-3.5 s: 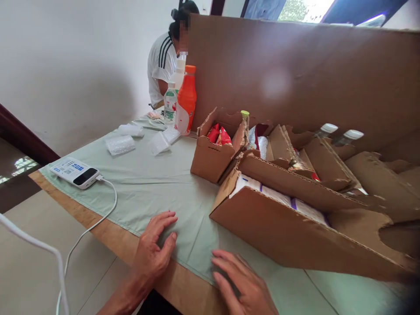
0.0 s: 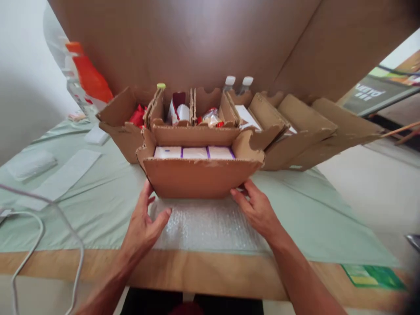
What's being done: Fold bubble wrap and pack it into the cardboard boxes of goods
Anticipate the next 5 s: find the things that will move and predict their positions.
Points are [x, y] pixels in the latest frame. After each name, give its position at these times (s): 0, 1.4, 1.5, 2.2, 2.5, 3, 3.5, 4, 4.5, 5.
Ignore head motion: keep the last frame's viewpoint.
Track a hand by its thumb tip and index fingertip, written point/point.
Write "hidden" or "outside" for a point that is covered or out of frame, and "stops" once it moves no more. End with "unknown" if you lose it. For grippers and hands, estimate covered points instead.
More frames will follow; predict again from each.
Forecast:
bubble wrap sheet: [205, 227] [197, 228] [197, 227] [228, 235] [216, 236] [197, 230] [202, 231] [195, 227] [199, 231] [198, 240]
left hand: [166, 206]/[150, 178] [171, 243]/[174, 218] [173, 244]/[175, 219] [229, 277]/[230, 251] [216, 256]/[210, 221] [183, 222]/[182, 198] [194, 236]/[201, 219] [200, 243]/[204, 220] [199, 241]/[202, 220] [170, 235]/[160, 195]
right hand: [233, 191]/[229, 183] [266, 238]/[260, 222] [275, 237]/[270, 223] [287, 239]/[291, 223] [249, 242]/[255, 209] [223, 239]/[215, 229] [221, 238]/[214, 229] [202, 244]/[199, 219] [229, 233]/[234, 236] [234, 252]/[238, 240]

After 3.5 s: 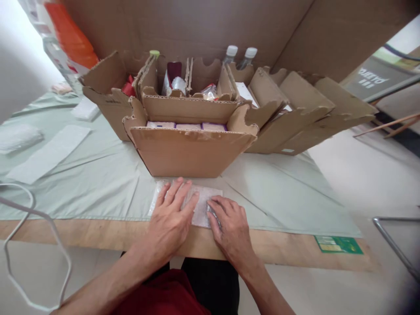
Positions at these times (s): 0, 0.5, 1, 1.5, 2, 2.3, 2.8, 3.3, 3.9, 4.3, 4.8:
cardboard box of purple-and-white packs: [189, 139] [189, 139] [189, 139] [189, 139] [189, 139] [189, 139] [189, 139] [189, 139] [189, 139] [186, 140] [160, 176]
bubble wrap sheet: [194, 204] [187, 201] [191, 205] [189, 209] [192, 214] [203, 89] [194, 126] [193, 130] [185, 127] stops
left hand: [185, 207]/[193, 192] [191, 215]/[196, 195] [190, 213]/[194, 195] [161, 205]/[153, 168] [145, 209]/[145, 214] [127, 85]/[122, 93] [162, 125]/[160, 127] [182, 113]/[162, 124] [144, 238]/[159, 218] [152, 164]/[112, 134] [129, 192]/[118, 175]
right hand: [211, 210]/[205, 202] [192, 215]/[191, 193] [218, 205]/[223, 209] [221, 217]/[225, 206] [238, 217]/[243, 217] [263, 94]/[276, 96] [224, 129]/[225, 125] [214, 115]/[221, 122] [247, 171]/[255, 147] [212, 162]/[224, 141] [198, 192]/[205, 181]

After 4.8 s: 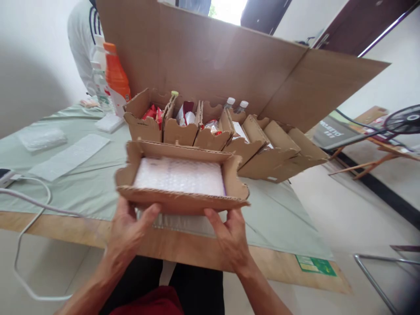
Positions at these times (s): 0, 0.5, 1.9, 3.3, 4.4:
cardboard box of purple-and-white packs: [182, 182] [190, 180] [88, 129] [119, 117] [119, 117]
left hand: [155, 193]/[142, 179] [159, 195]/[144, 174] [105, 162]/[71, 144] [97, 139]/[95, 130] [156, 184]/[155, 172]
right hand: [206, 198]/[210, 192] [218, 205]/[222, 195] [125, 162]/[122, 149] [129, 160]/[126, 161] [133, 211]/[131, 202]

